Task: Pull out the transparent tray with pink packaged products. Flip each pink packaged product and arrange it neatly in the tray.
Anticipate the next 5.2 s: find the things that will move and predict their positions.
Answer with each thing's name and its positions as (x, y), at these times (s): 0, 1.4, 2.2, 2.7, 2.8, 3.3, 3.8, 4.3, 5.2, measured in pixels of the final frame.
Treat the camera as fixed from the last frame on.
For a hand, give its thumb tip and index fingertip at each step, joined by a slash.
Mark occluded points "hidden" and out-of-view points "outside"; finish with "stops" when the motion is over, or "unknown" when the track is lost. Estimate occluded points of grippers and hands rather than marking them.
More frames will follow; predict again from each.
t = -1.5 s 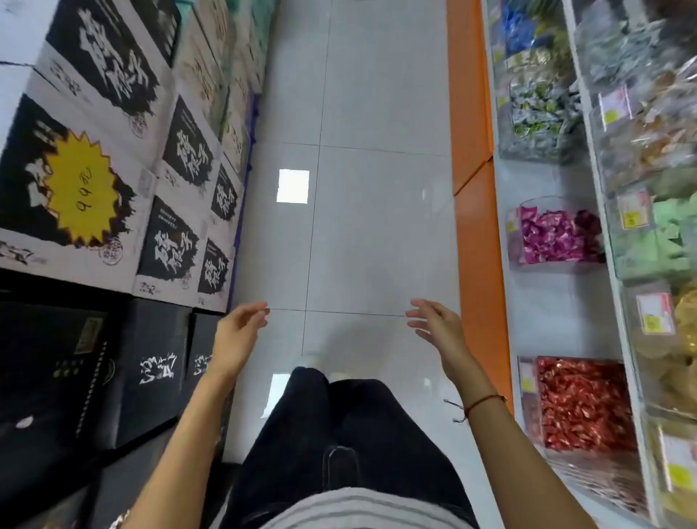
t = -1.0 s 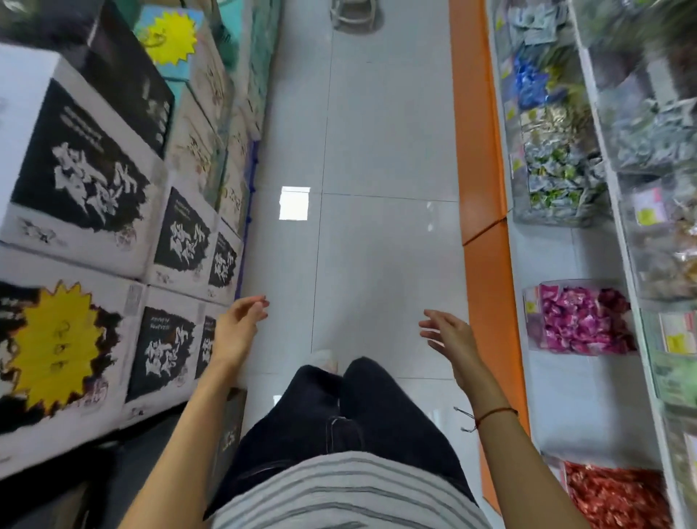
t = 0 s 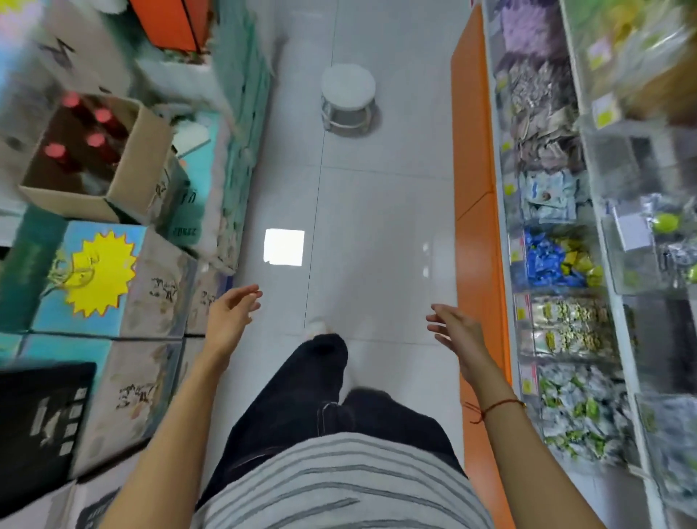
transparent tray of pink packets: (531, 29) (531, 29) (531, 29) (531, 29) (531, 29) (522, 35) (525, 31) (506, 31) (509, 37)
left hand: (254, 294)/(258, 285) outside outside (508, 9)/outside (507, 10)/(519, 2) (509, 8)/(523, 0) outside outside outside
right hand: (437, 308)/(430, 307) outside (519, 3)/(523, 6) (510, 33)/(520, 36) (510, 33)/(519, 36) (518, 52)/(527, 54) (529, 44)/(531, 47) (507, 45)/(519, 42) (493, 9)/(498, 12)

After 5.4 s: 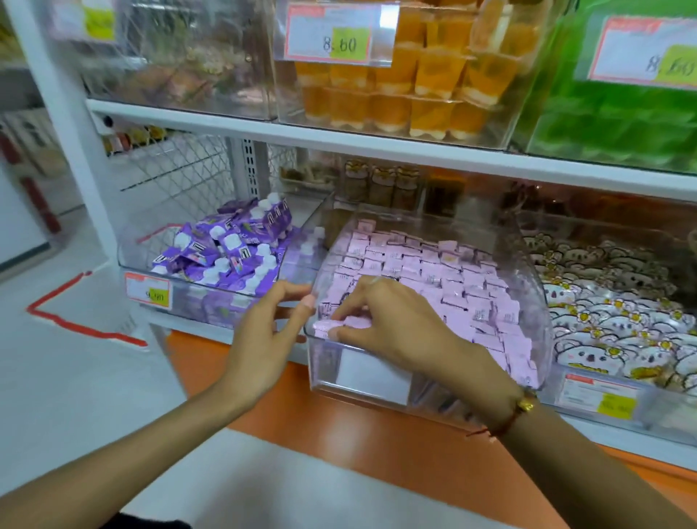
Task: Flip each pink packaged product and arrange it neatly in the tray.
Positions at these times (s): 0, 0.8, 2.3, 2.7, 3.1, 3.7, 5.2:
pink snack packet: (332, 327) (329, 296) (303, 333) stops
pink snack packet: hidden hidden hidden hidden (327, 313) (328, 306) (326, 256)
left hand: (311, 296)/(316, 291) (335, 332)/(323, 275) (312, 321)/(331, 301) (329, 332)/(337, 327) (327, 315)/(319, 283) (328, 317)/(320, 279) (311, 266)/(302, 233)
right hand: (323, 325)/(327, 312) (394, 265)/(378, 273) (355, 330)/(355, 321) (347, 328)/(333, 306) (343, 302)/(330, 312) (321, 301)/(330, 284) (344, 281)/(358, 248)

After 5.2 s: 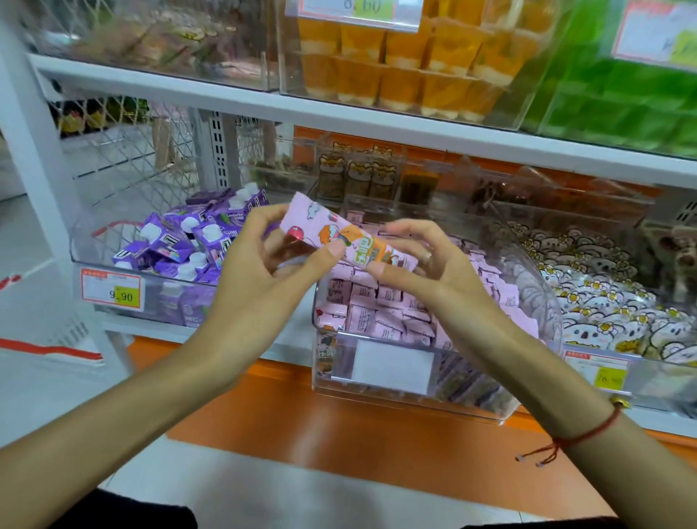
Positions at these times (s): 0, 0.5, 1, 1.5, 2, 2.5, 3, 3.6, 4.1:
pink snack packet: (348, 237) (359, 243) (333, 303) (326, 301) stops
pink snack packet: hidden hidden hidden (338, 276) (335, 271) (360, 262) (361, 260) (325, 224) (346, 237)
left hand: (339, 246)/(318, 212) (326, 283)/(322, 242) (329, 293)/(337, 253) (319, 279)/(332, 261) (313, 280)/(319, 260) (361, 292)/(340, 226) (348, 269)/(358, 253) (307, 214)/(294, 182) (342, 216)/(348, 184)
right hand: (368, 264)/(376, 230) (351, 248)/(384, 209) (345, 292)/(336, 289) (334, 278)/(337, 264) (329, 265)/(338, 259) (404, 216)/(379, 232) (391, 247)/(382, 237) (362, 257)/(364, 254) (363, 287)/(363, 264)

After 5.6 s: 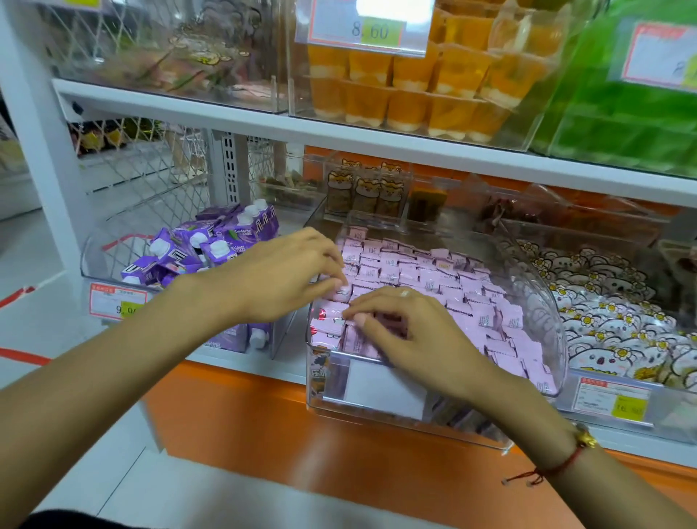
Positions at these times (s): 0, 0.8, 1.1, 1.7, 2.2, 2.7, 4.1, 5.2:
pink snack packet: (353, 340) (353, 340) (357, 337) (365, 330) (375, 283) (392, 273) (353, 340) (362, 340)
left hand: (344, 281)/(349, 278) (331, 297)/(341, 264) (391, 338)/(403, 314) (380, 299)/(359, 311) (339, 242)/(349, 215) (366, 288)/(385, 266) (341, 337)/(361, 309) (346, 348)/(357, 339)
right hand: (354, 312)/(339, 309) (381, 280)/(363, 273) (408, 339)/(393, 335) (408, 344)/(392, 336) (383, 301)/(388, 275) (466, 235)/(404, 265) (365, 342)/(349, 333) (360, 292)/(360, 296)

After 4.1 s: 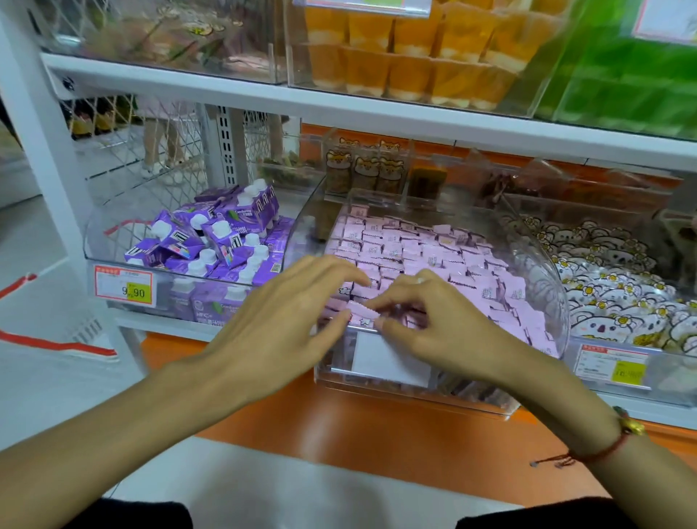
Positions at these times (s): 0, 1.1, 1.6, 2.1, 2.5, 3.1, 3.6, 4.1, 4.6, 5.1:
pink snack packet: hidden (366, 291) (416, 235) (341, 248) (393, 216) (377, 276) (365, 293) stops
pink snack packet: hidden hidden hidden hidden hidden hidden hidden (368, 271) (398, 217) (374, 228)
left hand: (348, 310)/(367, 282) (353, 321)/(364, 312) (370, 283)/(358, 228) (345, 245)/(339, 256) (367, 270)/(336, 227) (349, 291)/(361, 272) (328, 271)/(328, 234) (337, 267)/(341, 230) (384, 258)/(373, 199) (352, 208)/(356, 231)
right hand: (372, 315)/(356, 307) (365, 266)/(365, 270) (477, 205)/(453, 213) (385, 231)/(374, 215) (387, 242)/(402, 212) (363, 281)/(375, 252) (372, 277)/(355, 284) (350, 278)/(357, 268) (437, 176)/(426, 180) (368, 247)/(367, 191)

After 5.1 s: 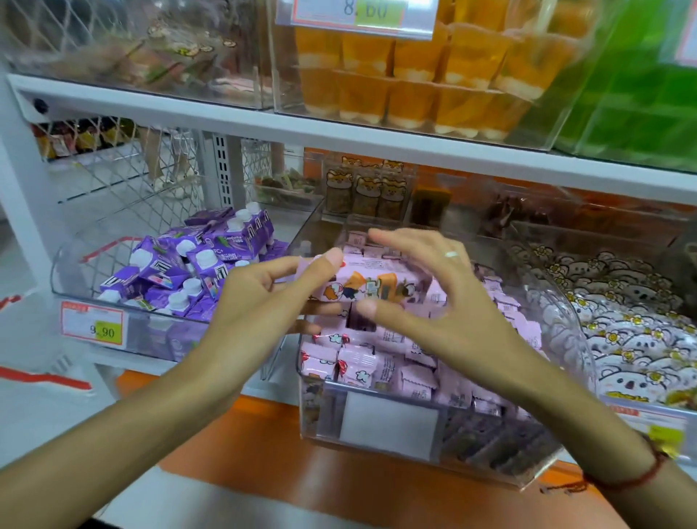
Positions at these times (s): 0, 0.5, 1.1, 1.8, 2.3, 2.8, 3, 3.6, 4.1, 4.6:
pink snack packet: (365, 284) (387, 282) (361, 318) stops
pink snack packet: hidden hidden hidden (339, 290) (376, 239) (331, 258) (352, 261) (354, 254) (335, 287) (341, 295)
left hand: (341, 254)/(346, 279) (322, 301)/(313, 262) (323, 313)/(322, 276) (325, 295)/(328, 273) (356, 267)/(342, 212) (328, 238)/(330, 247) (313, 224)/(328, 235) (325, 290)/(325, 277) (322, 288)/(328, 276) (350, 278)/(367, 254)
right hand: (358, 301)/(361, 231) (388, 275)/(416, 243) (366, 318)/(346, 312) (332, 289)/(336, 294) (426, 198)/(416, 205) (346, 246)/(342, 220) (340, 264)/(332, 244) (350, 255)/(373, 216) (340, 292)/(340, 279) (394, 290)/(377, 271)

